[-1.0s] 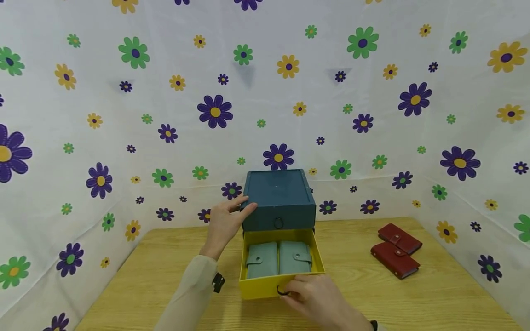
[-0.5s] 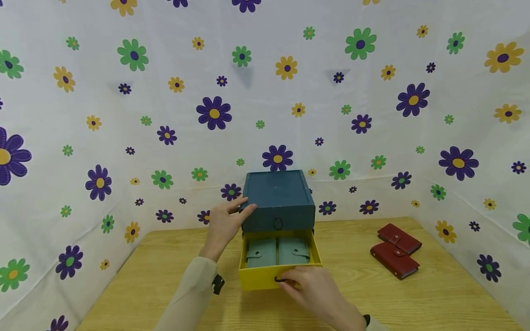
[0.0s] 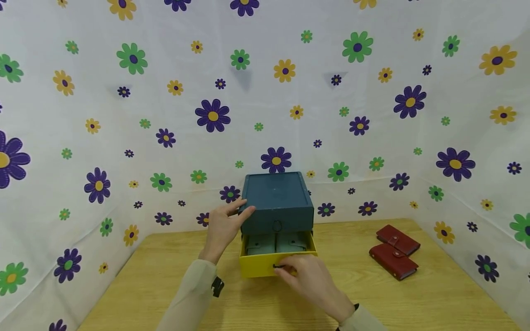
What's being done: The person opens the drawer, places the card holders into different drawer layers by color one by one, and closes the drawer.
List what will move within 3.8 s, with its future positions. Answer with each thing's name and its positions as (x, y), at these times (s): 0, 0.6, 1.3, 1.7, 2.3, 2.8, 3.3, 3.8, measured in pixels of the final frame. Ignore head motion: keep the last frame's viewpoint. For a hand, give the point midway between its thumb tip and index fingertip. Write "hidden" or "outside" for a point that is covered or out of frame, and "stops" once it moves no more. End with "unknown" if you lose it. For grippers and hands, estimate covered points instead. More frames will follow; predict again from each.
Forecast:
yellow plastic drawer: (278, 257) (278, 249) (277, 243) stops
right hand: (268, 264) (268, 254) (268, 249) (270, 245) (272, 259) (270, 267) (271, 268) (273, 271)

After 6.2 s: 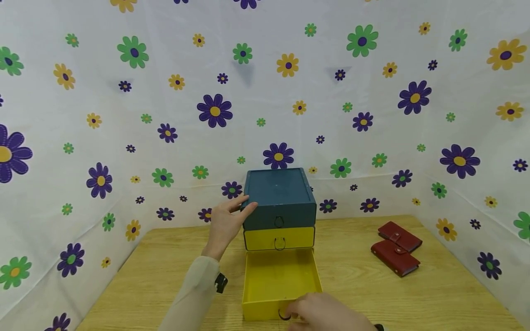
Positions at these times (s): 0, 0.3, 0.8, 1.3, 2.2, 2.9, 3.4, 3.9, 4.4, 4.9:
red leather card holder: (395, 257) (395, 257) (395, 257) (395, 257) (393, 255) (390, 256) (383, 260) (370, 257) (361, 256) (345, 265)
right hand: (276, 315) (280, 293) (306, 257) (335, 248) (374, 251) (373, 256) (368, 260) (359, 255) (349, 251) (340, 257)

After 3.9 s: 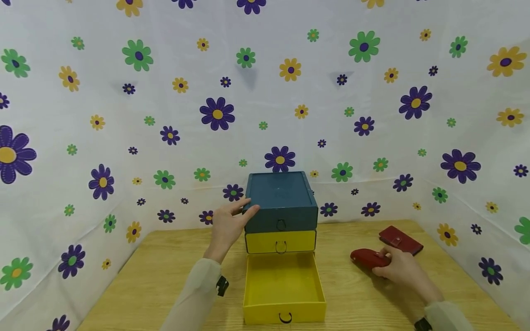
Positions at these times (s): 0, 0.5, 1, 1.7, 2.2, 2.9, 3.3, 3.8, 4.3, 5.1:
red leather card holder: (372, 261) (363, 259) (347, 269) (315, 279) (290, 288) (271, 290) (266, 289) (261, 288) (266, 286) (266, 286)
right hand: (360, 258) (350, 255) (341, 261) (308, 271) (284, 280) (261, 278) (254, 281) (253, 280) (257, 276) (285, 262)

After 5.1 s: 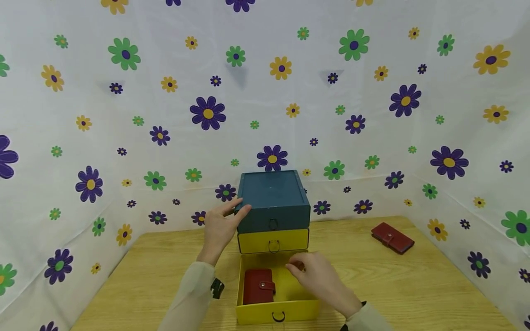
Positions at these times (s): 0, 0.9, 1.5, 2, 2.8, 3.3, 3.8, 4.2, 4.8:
red leather card holder: (393, 238) (393, 238) (393, 238) (393, 238) (390, 236) (389, 236) (386, 239) (383, 241) (379, 242)
right hand: (278, 261) (323, 245) (342, 244) (362, 234) (380, 239) (378, 239) (377, 243) (374, 246) (371, 246)

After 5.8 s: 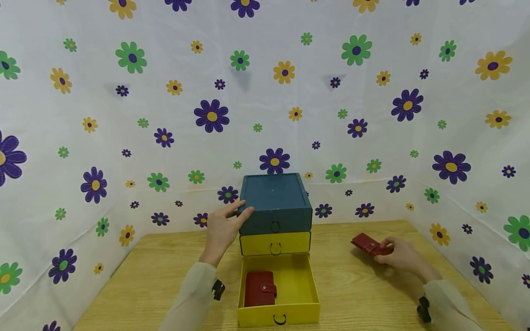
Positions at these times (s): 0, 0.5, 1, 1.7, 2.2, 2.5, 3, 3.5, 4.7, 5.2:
red leather card holder: (371, 246) (366, 249) (356, 250) (343, 253) (334, 259) (328, 263) (315, 275) (302, 280) (290, 284) (290, 285)
right hand: (362, 249) (357, 251) (350, 252) (339, 254) (331, 260) (325, 263) (312, 271) (294, 274) (279, 275) (281, 275)

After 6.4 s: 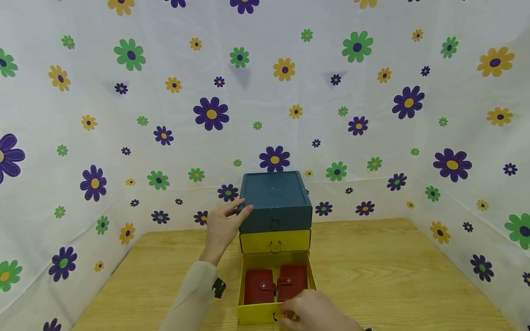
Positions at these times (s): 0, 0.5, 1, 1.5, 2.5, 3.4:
yellow plastic drawer: (278, 289) (279, 288) (279, 287) (278, 280) (276, 268) (276, 263)
right hand: (268, 312) (273, 324) (272, 316) (268, 299) (268, 274) (266, 265)

